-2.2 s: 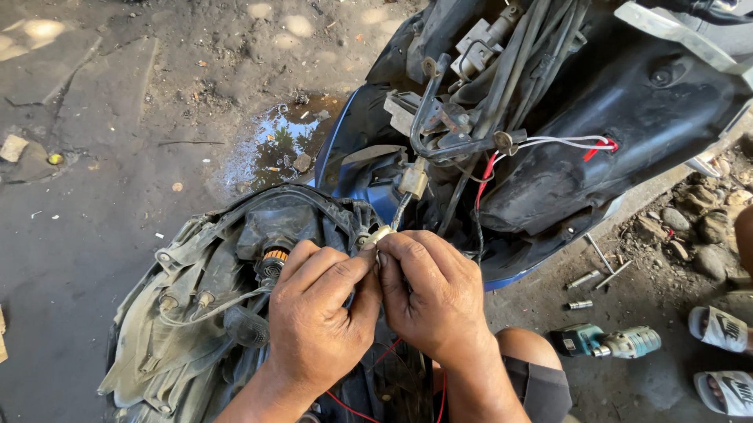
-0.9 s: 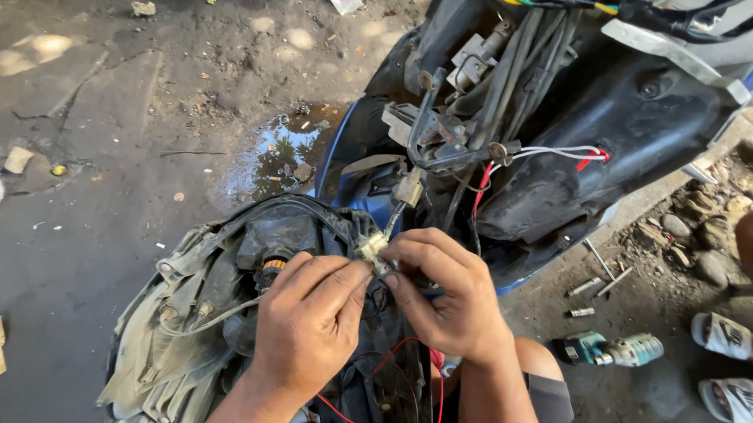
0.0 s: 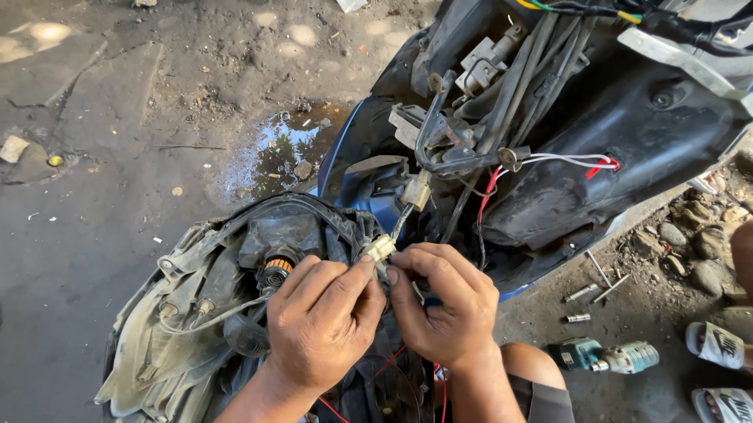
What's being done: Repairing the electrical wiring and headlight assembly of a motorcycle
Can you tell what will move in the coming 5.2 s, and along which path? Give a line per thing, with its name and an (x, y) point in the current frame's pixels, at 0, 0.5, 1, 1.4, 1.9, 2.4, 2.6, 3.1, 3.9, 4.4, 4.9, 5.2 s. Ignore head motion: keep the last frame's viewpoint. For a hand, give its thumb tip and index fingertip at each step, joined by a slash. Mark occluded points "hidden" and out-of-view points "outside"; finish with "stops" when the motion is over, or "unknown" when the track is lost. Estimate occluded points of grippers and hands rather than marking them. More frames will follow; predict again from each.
left hand: (373, 265)/(372, 259) (371, 274)/(373, 265) (370, 284)/(375, 277) (369, 266)/(374, 249) (379, 269)/(383, 252) (383, 273)/(386, 257) (381, 270)/(386, 255) (384, 273)/(384, 267) (386, 270)/(388, 260) (382, 274)/(386, 265) (381, 273)/(380, 257) (378, 270)/(381, 275)
right hand: (397, 267)/(397, 259) (395, 269)/(391, 267) (426, 252)/(424, 274) (392, 267)/(385, 259) (392, 262)/(392, 256) (400, 263)/(394, 258) (400, 265)/(393, 258) (403, 267)/(403, 263) (409, 267)/(406, 269) (404, 270)/(402, 268) (403, 272)/(401, 261) (400, 269)/(399, 269)

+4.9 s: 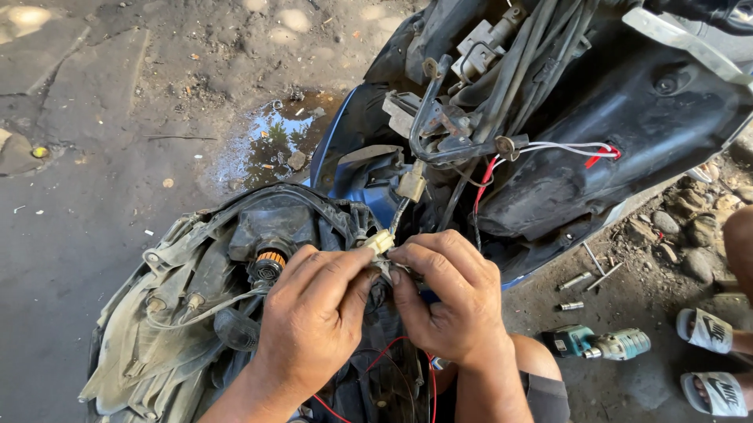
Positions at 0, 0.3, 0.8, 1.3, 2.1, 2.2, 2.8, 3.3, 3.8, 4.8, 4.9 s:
cream plastic socket connector: (378, 244) (375, 245) (375, 247) (371, 246) (370, 249) (370, 243) (367, 246) (359, 236) (374, 242) (373, 238) (377, 237)
left hand: (372, 269)/(371, 253) (369, 266)/(371, 272) (371, 273)/(367, 271) (363, 270)/(361, 276) (360, 277)/(359, 277) (365, 283)/(364, 280) (361, 292)/(360, 282) (356, 246)/(349, 234) (396, 255)/(367, 250) (386, 250)/(374, 242) (382, 251)/(378, 243)
right hand: (394, 268)/(392, 257) (391, 265)/(390, 265) (409, 254)/(408, 274) (380, 269)/(383, 272) (370, 283)/(367, 233) (375, 296)/(371, 259) (402, 283)/(401, 245) (370, 247)/(377, 222) (396, 242)/(393, 224) (396, 237)/(396, 231) (396, 240)/(398, 231)

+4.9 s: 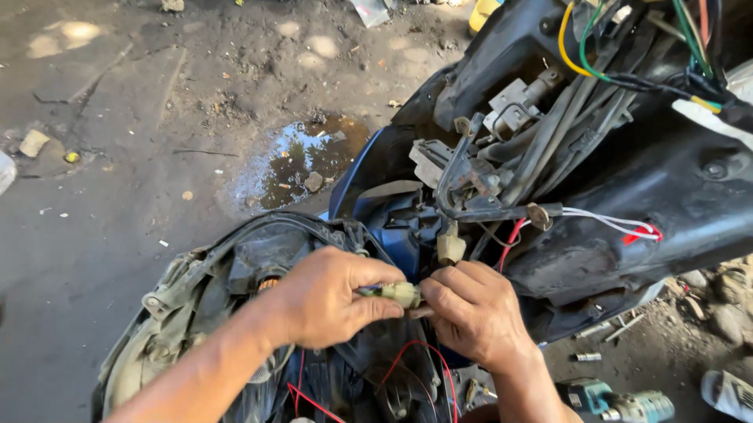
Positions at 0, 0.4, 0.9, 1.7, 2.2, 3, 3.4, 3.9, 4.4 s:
cream plastic socket connector: (400, 295) (399, 294) (410, 288) (400, 312) (400, 314) (393, 321) (394, 323) (390, 332) (387, 344)
left hand: (404, 310)/(399, 300) (397, 304)/(397, 291) (412, 298)/(411, 291) (382, 349)/(379, 329) (375, 331)/(382, 311) (356, 338)/(360, 345) (351, 339)/(357, 353) (355, 350)/(352, 356) (354, 357)/(351, 365)
right hand: (420, 303)/(421, 290) (409, 304)/(413, 281) (416, 301)/(424, 287) (407, 345)/(404, 291) (402, 324)/(394, 298) (401, 329)/(385, 314) (402, 332)/(382, 318) (396, 350)/(382, 330) (391, 358)/(379, 337)

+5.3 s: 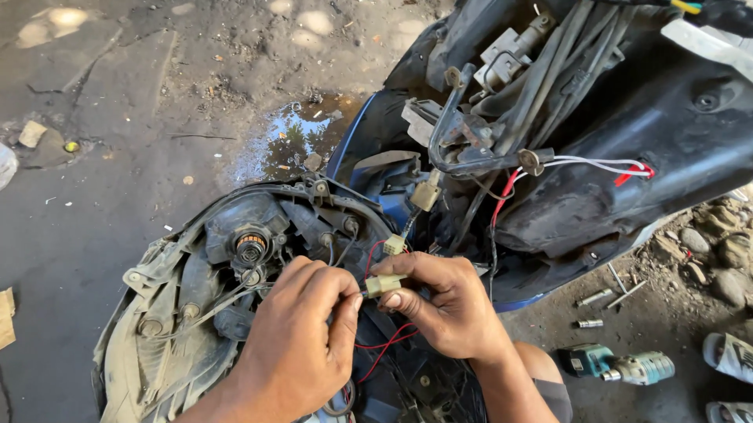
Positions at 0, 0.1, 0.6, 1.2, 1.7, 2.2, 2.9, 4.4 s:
cream plastic socket connector: (382, 284) (382, 285) (377, 298) (387, 282) (368, 304) (379, 281) (400, 286) (385, 300)
left hand: (355, 298)/(348, 306) (355, 302)/(349, 307) (356, 295)/(344, 317) (356, 292)/(346, 300) (350, 300)/(355, 289) (340, 294)/(343, 291) (365, 295)/(372, 290) (353, 299)/(368, 288)
right hand: (386, 299)/(375, 280) (382, 300)/(373, 280) (380, 307)/(376, 284) (381, 302)/(380, 277) (370, 310)/(369, 286) (393, 303)/(385, 281) (397, 302)/(387, 280) (373, 311)/(388, 289)

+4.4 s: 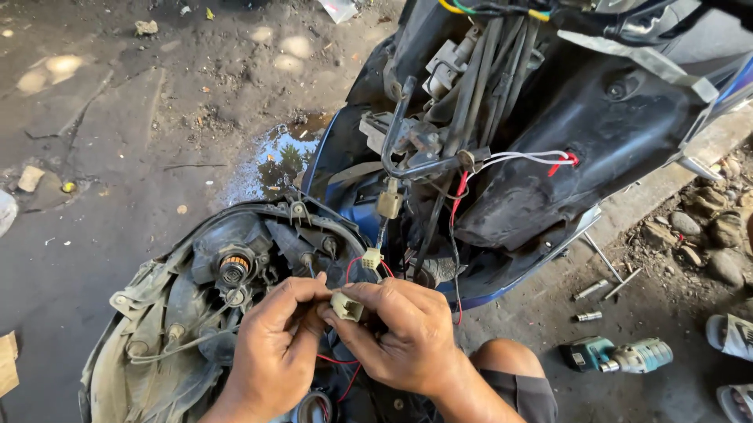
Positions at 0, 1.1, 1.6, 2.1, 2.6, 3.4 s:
cream plastic socket connector: (346, 307) (335, 314) (313, 305) (275, 354) (284, 352) hidden
left hand: (319, 308)/(332, 297) (310, 310)/(327, 291) (307, 324)/(318, 289) (327, 346)/(291, 358) (326, 339)/(296, 354) (340, 342)/(313, 350)
right hand: (331, 317)/(344, 295) (326, 341)/(334, 302) (361, 337)/(369, 304) outside/(287, 412) outside outside

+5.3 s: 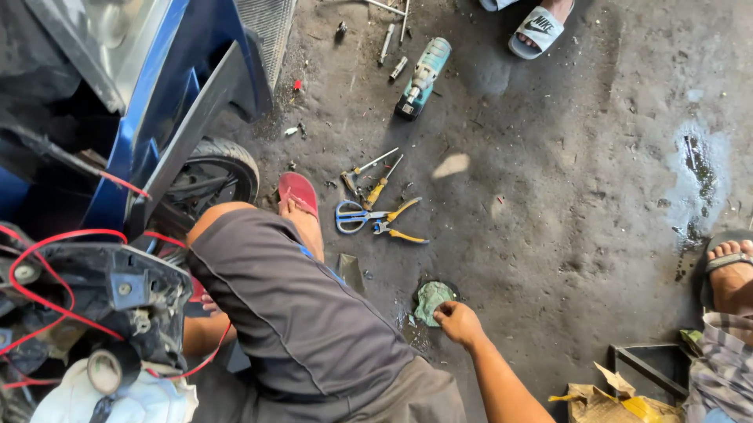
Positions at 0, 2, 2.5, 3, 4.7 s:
right hand: (435, 314)/(438, 314) (389, 281)/(397, 291) (316, 91)/(318, 94) (317, 84)/(320, 92) (327, 73)/(338, 71)

